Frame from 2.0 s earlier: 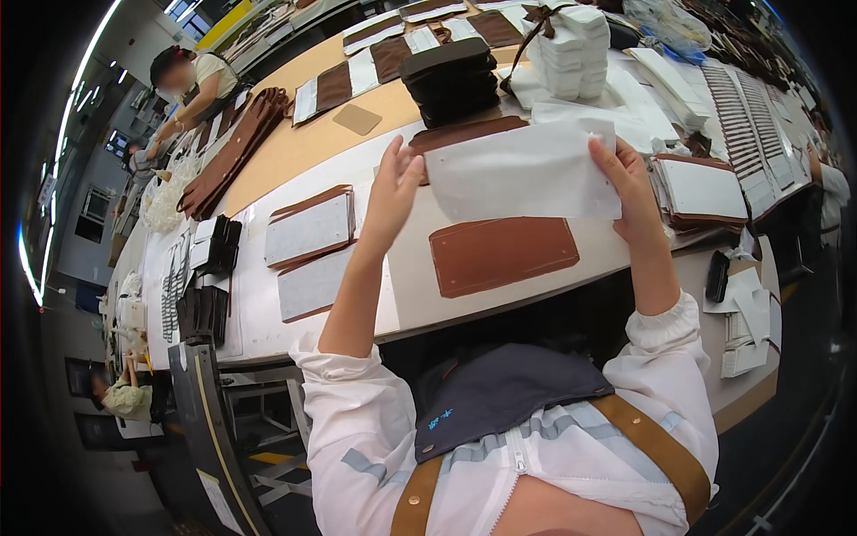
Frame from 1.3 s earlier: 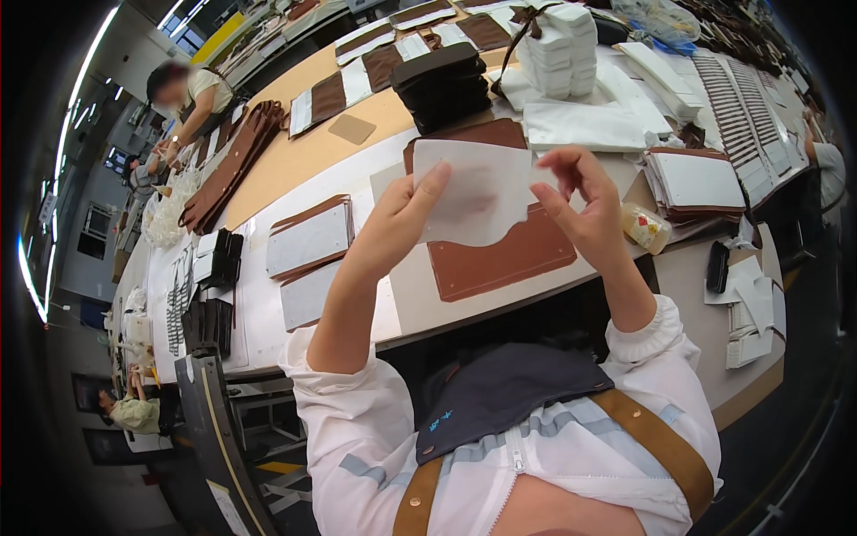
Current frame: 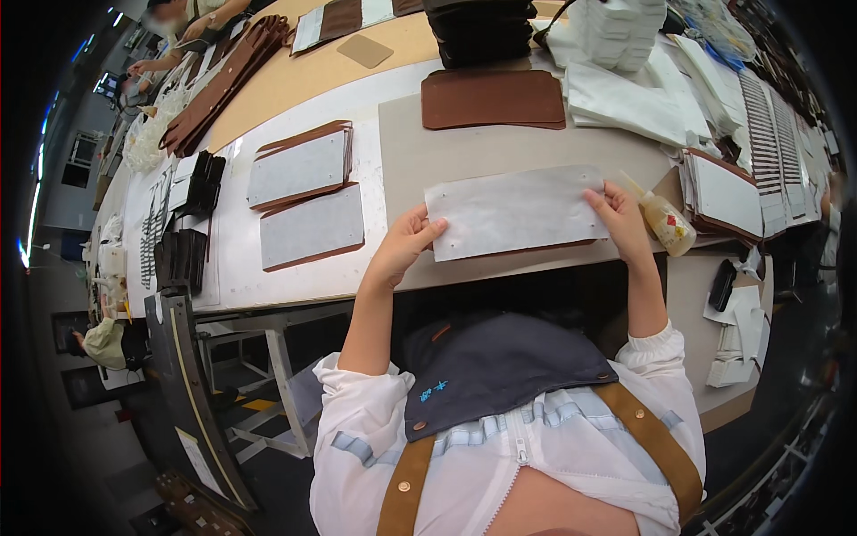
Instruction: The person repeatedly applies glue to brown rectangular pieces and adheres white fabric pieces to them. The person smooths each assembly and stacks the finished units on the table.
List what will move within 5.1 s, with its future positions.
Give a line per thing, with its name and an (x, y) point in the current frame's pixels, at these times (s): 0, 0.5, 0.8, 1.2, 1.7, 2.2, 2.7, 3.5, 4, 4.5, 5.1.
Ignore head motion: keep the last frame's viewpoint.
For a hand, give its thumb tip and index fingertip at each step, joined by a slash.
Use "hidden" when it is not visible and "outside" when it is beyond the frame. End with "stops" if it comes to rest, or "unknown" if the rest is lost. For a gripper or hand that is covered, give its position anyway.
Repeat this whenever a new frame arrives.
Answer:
left hand: (447, 215)/(448, 203) (454, 232)/(447, 209) (454, 228)/(446, 207) (456, 227)/(445, 207) (452, 228)/(442, 208) (449, 228)/(439, 209) (448, 229)/(439, 209) (444, 231)/(439, 208) (434, 226)/(428, 204) (418, 251)/(427, 232) (422, 255)/(440, 232)
right hand: (588, 194)/(579, 192) (589, 198)/(582, 195) (586, 193)/(584, 196) (586, 193)/(583, 192) (586, 201)/(590, 173) (586, 204)/(585, 191) (584, 207)/(584, 191) (585, 207)/(586, 192) (593, 203)/(594, 185) (482, 271)/(474, 234) (492, 260)/(480, 229)

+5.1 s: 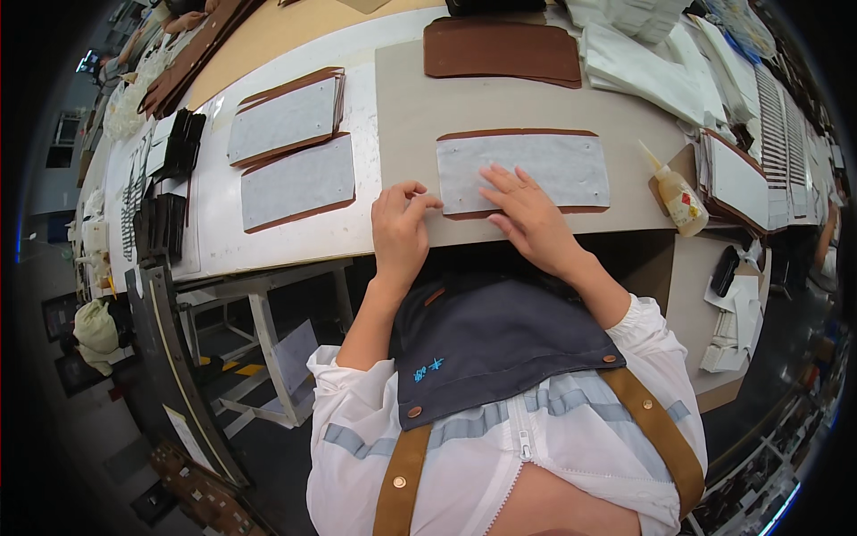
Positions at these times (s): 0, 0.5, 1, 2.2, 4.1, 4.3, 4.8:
white fabric piece: (524, 169) (515, 167) (529, 169) (514, 171) (285, 118) stops
brown rectangular leather piece: (518, 133) (518, 133) (518, 133) (517, 212) (283, 150) stops
bunch of white fabric sheets: (645, 72) (645, 72) (645, 72) (645, 72) (651, 75) (642, 46) (664, 32)
left hand: (418, 213)/(439, 188) (497, 199)/(485, 151) (497, 185)/(489, 138) (454, 163)/(423, 128) (392, 196)/(388, 173) (388, 196)/(394, 179) (388, 195)/(396, 179)
right hand: (495, 221)/(484, 186) (543, 186)/(562, 139) (596, 164)/(609, 127) (561, 173)/(589, 126) (606, 74)/(606, 64) (645, 50)/(645, 38) outside

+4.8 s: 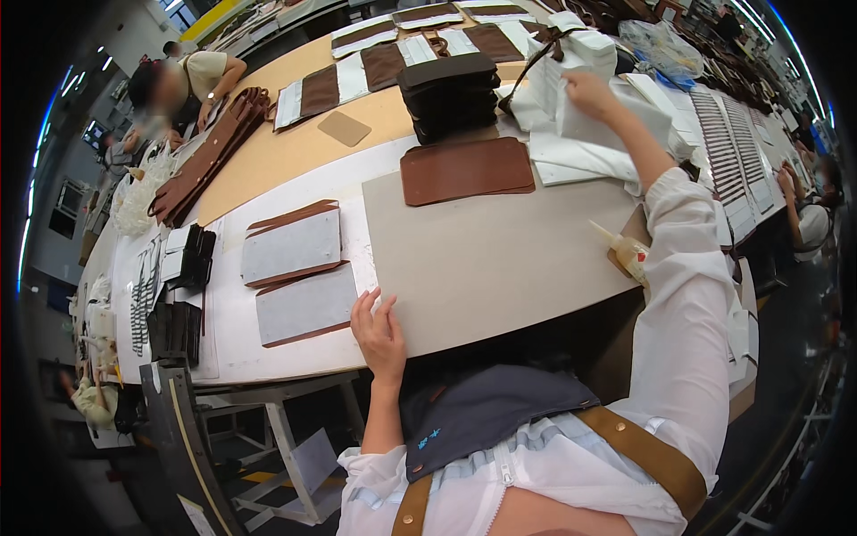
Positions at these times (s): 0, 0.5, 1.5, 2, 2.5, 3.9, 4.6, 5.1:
glue bottle: (631, 256) (631, 256) (631, 256) (631, 256) (637, 258) (612, 241) stops
brown rectangular leather piece: (467, 170) (467, 170) (468, 174) (484, 268) (490, 272) stops
bunch of white fabric sheets: (596, 114) (588, 144) stops
left hand: (389, 312)/(394, 298) (391, 315)/(394, 300) (394, 310)/(396, 297) (442, 318)/(456, 295) (467, 345)/(464, 306) (416, 298)/(410, 275) (366, 334)/(375, 306) (369, 332)/(382, 310)
right hand: (573, 86)/(566, 81) (465, 198)/(461, 177) (472, 199)/(473, 198) (552, 274)/(559, 253) (640, 263)/(663, 249) (617, 238)/(638, 225) (616, 241)/(632, 232) (614, 243)/(631, 232)

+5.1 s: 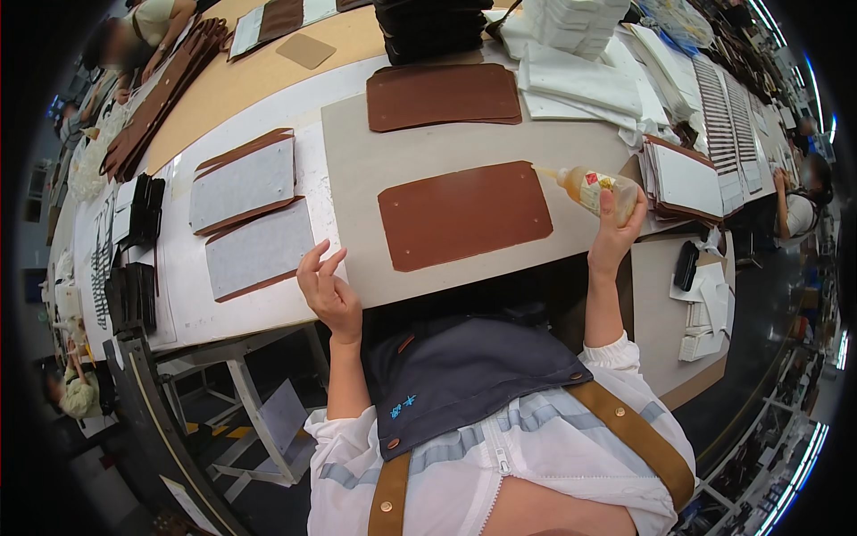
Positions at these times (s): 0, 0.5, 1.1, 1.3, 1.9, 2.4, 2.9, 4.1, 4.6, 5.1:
glue bottle: (599, 192) (580, 194) (518, 199) (487, 201) (409, 199) (419, 166) (427, 209) (598, 141) (606, 165) (635, 202)
right hand: (606, 191)/(625, 182) (581, 194)/(610, 179) (517, 204)/(552, 176) (490, 207)/(526, 174) (429, 199)/(449, 148) (438, 161)/(446, 120) (451, 206)/(449, 162) (610, 134)/(612, 116) (616, 155)/(615, 132) (663, 199)/(646, 182)

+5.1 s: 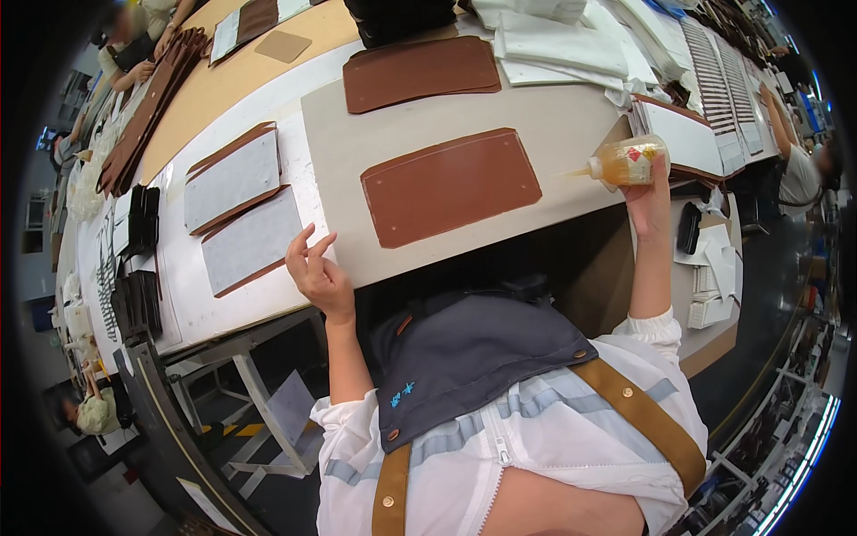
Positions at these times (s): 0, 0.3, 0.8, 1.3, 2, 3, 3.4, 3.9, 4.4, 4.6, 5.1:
glue bottle: (627, 162) (620, 215) (594, 233) (538, 250) (447, 253) (618, 174) stops
white fabric piece: hidden hidden hidden hidden hidden (573, 49) (563, 48) (660, 35) (519, 129) (456, 133) (404, 145)
left hand: (318, 260)/(332, 236) (317, 260)/(331, 236) (317, 260)/(331, 236) (319, 260)/(334, 236) (322, 260)/(336, 236) (318, 259)/(331, 237) (320, 262)/(332, 239) (308, 248)/(312, 226) (444, 114)/(472, 112) (397, 133)/(424, 122) (302, 148)/(345, 114)
right hand: (657, 158)/(638, 142) (632, 221)/(646, 205) (591, 242)/(631, 228) (531, 266)/(576, 237) (466, 269)/(491, 218) (540, 61)/(537, 59) (532, 57)/(538, 56) (689, 34)/(684, 31) (479, 176)/(464, 150) (453, 218)/(437, 185) (514, 134)/(495, 125)

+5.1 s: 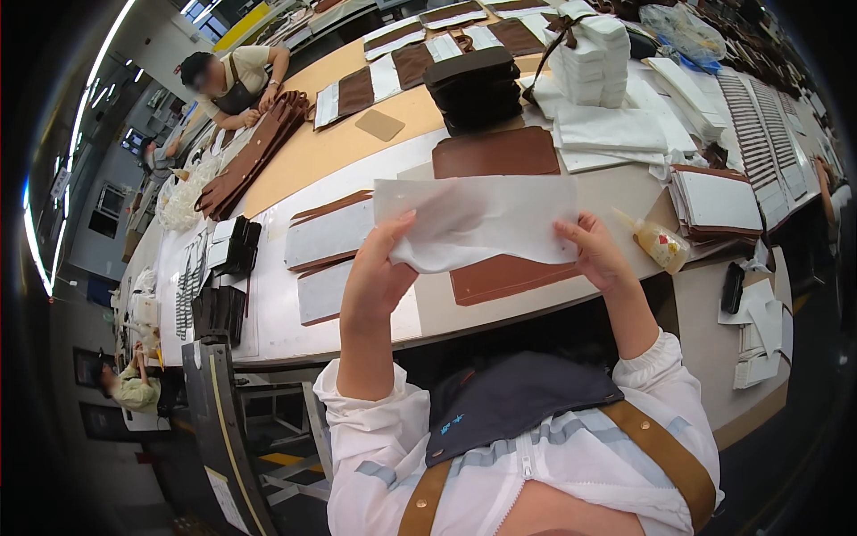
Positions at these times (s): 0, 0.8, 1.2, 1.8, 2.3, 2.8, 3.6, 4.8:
white fabric piece: (477, 221) (521, 206) (484, 232) (508, 255) (515, 261) (521, 257) (522, 255) (516, 262)
left hand: (404, 216)/(435, 195) (479, 212)/(503, 209) (436, 206)/(468, 202) (432, 253)/(445, 269) (447, 274)/(447, 266) (460, 278)/(456, 261) (464, 276)/(456, 261) unknown
right hand: (563, 213)/(550, 207) (487, 275)/(496, 237) (555, 223)/(525, 218) (572, 233)/(570, 237) (580, 230)/(579, 236) (582, 223)/(584, 227) (582, 220)/(583, 223) (580, 238)/(577, 228)

